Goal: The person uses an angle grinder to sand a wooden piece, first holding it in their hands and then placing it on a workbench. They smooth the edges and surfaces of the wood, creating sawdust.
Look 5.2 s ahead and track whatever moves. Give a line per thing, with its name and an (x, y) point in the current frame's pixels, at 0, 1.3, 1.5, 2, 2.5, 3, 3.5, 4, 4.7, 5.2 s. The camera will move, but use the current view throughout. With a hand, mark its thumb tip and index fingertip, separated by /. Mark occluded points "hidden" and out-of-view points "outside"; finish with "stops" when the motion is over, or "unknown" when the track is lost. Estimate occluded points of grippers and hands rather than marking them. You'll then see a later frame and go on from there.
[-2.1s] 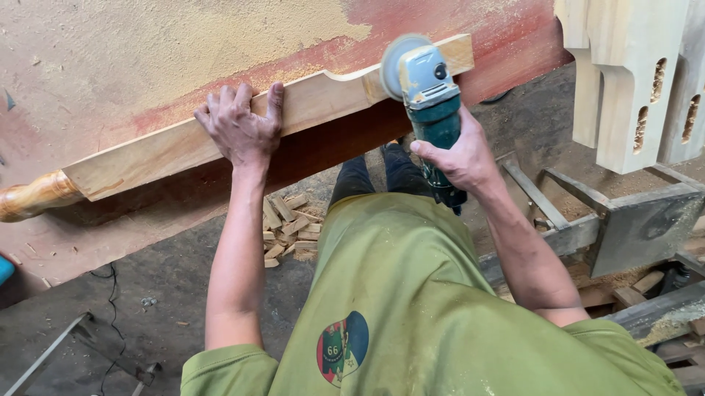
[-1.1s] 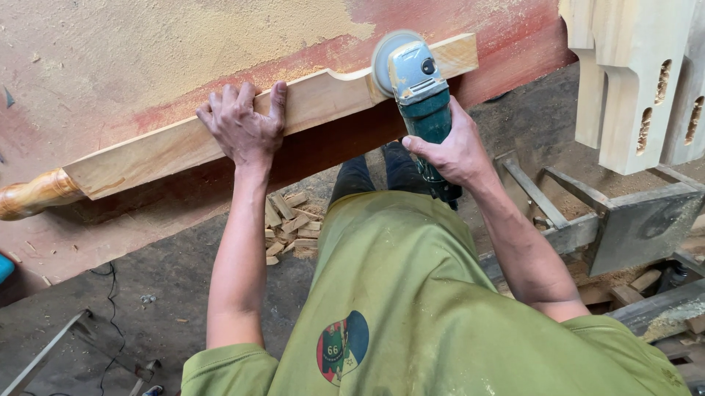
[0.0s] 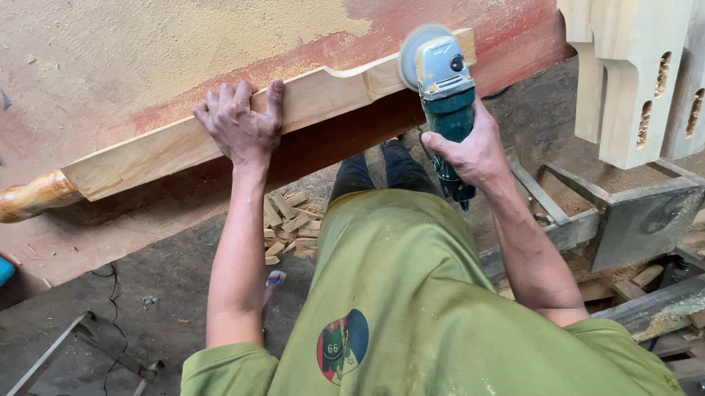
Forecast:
teal and silver angle grinder: (448, 109) (422, 107) (426, 107) (433, 113) (421, 116) (428, 114) (462, 122) (483, 126) (472, 126) (470, 125)
right hand: (408, 139)/(430, 106) (394, 136)/(419, 104) (398, 134)/(422, 105) (402, 141)/(423, 109) (393, 145)/(412, 114) (402, 140)/(425, 112) (434, 143)/(456, 108) (456, 148)/(475, 111) (444, 145)/(466, 110) (442, 146)/(466, 108)

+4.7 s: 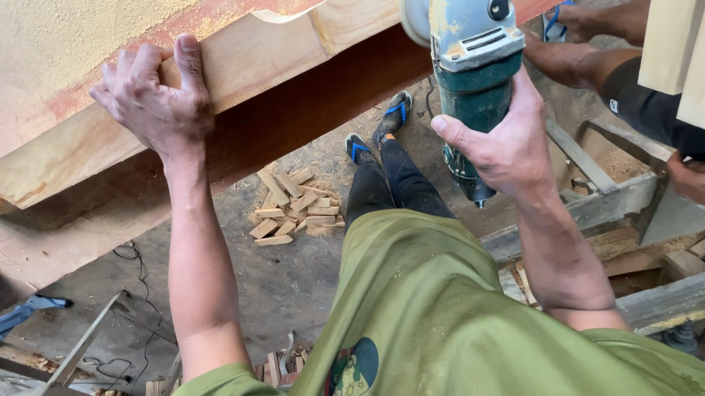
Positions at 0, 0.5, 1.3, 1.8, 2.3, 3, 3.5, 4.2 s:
teal and silver angle grinder: (476, 82) (473, 82) (463, 87) (496, 93) (522, 111) (522, 84) (522, 88) (512, 96)
left hand: (188, 36)/(177, 72) (187, 34)/(176, 76) (189, 38)/(177, 75) (186, 41)/(173, 72) (456, 175)/(441, 152) (485, 196)/(469, 166) (484, 199)/(469, 169) (482, 205)/(465, 176)
right hand: (433, 116)/(468, 57) (429, 118)/(466, 55) (424, 123)/(456, 62) (458, 117)/(493, 64) (486, 90)/(518, 69) (478, 115)/(506, 78) (478, 119)/(506, 83) (471, 125)/(499, 91)

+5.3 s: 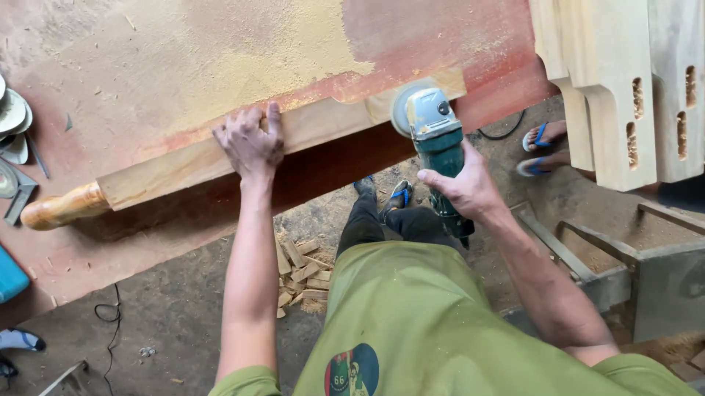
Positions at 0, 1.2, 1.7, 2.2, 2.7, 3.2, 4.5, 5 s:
teal and silver angle grinder: (438, 148) (423, 139) (442, 136) (462, 133) (432, 146) (422, 144) (445, 142) (465, 137)
right hand: (417, 172)/(435, 148) (402, 164)/(423, 141) (416, 157)/(439, 135) (433, 153)/(456, 129) (412, 167)/(434, 141) (400, 171)/(419, 144) (420, 163)/(444, 142) (442, 158)/(464, 136)

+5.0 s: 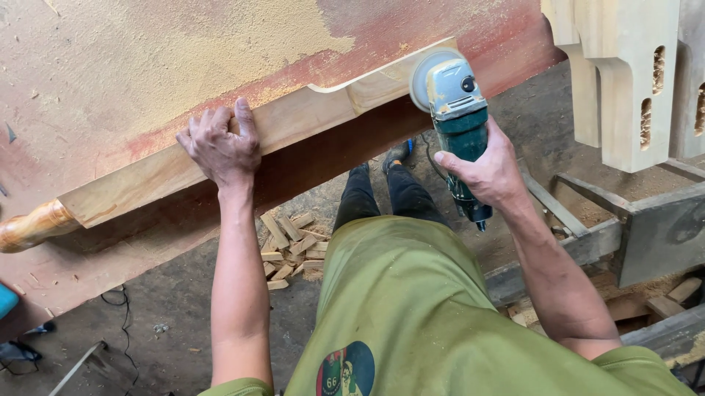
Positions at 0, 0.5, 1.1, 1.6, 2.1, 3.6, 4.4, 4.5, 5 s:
teal and silver angle grinder: (460, 129) (487, 121) (432, 130) (458, 118) (481, 112) (409, 132) (425, 120) (431, 118) (447, 115)
right hand: (435, 154)/(459, 126) (458, 144)/(484, 115) (410, 160)/(434, 131) (435, 142)/(459, 115) (454, 133)/(480, 109) (392, 161)/(413, 134) (405, 148)/(429, 122) (412, 145)/(435, 121) (419, 140)/(444, 116)

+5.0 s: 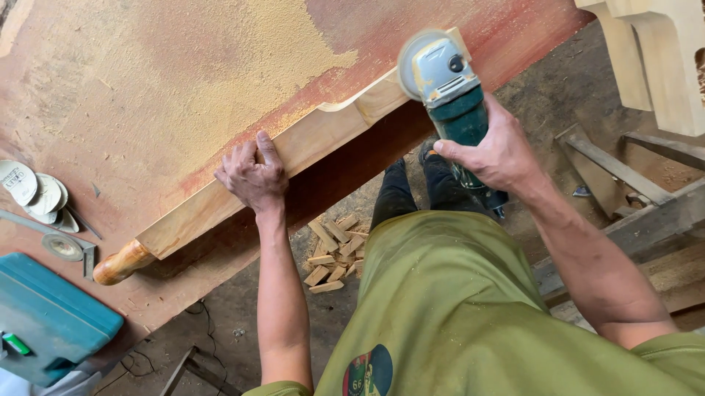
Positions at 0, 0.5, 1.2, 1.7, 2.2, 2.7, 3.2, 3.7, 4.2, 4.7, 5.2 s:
teal and silver angle grinder: (457, 111) (418, 124) (421, 120) (440, 108) (445, 111) (419, 132) (422, 126) (425, 135) (424, 136) (429, 133) (426, 143)
right hand: (430, 142)/(455, 111) (402, 158)/(421, 127) (405, 153)/(427, 121) (422, 139)/(445, 109) (422, 143)/(446, 107) (403, 166)/(423, 134) (409, 160)/(430, 128) (410, 167)/(428, 136) (410, 170)/(428, 138) (415, 167)/(435, 134) (412, 176)/(427, 142)

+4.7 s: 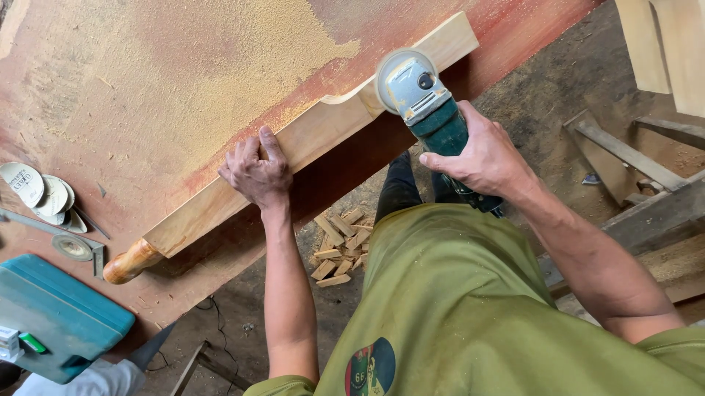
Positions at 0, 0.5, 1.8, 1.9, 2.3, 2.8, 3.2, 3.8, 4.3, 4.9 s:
teal and silver angle grinder: (436, 123) (433, 134) (427, 122) (426, 122) (431, 120) (441, 113) (422, 113) (422, 109) (438, 103) (474, 85)
right hand: (422, 159)/(442, 124) (419, 168)/(435, 132) (412, 157)/(430, 122) (412, 157)/(430, 122) (417, 154)/(437, 118) (425, 150)/(446, 117) (407, 149)/(425, 114) (410, 144)/(430, 111) (423, 137)/(447, 104) (454, 122)/(471, 84)

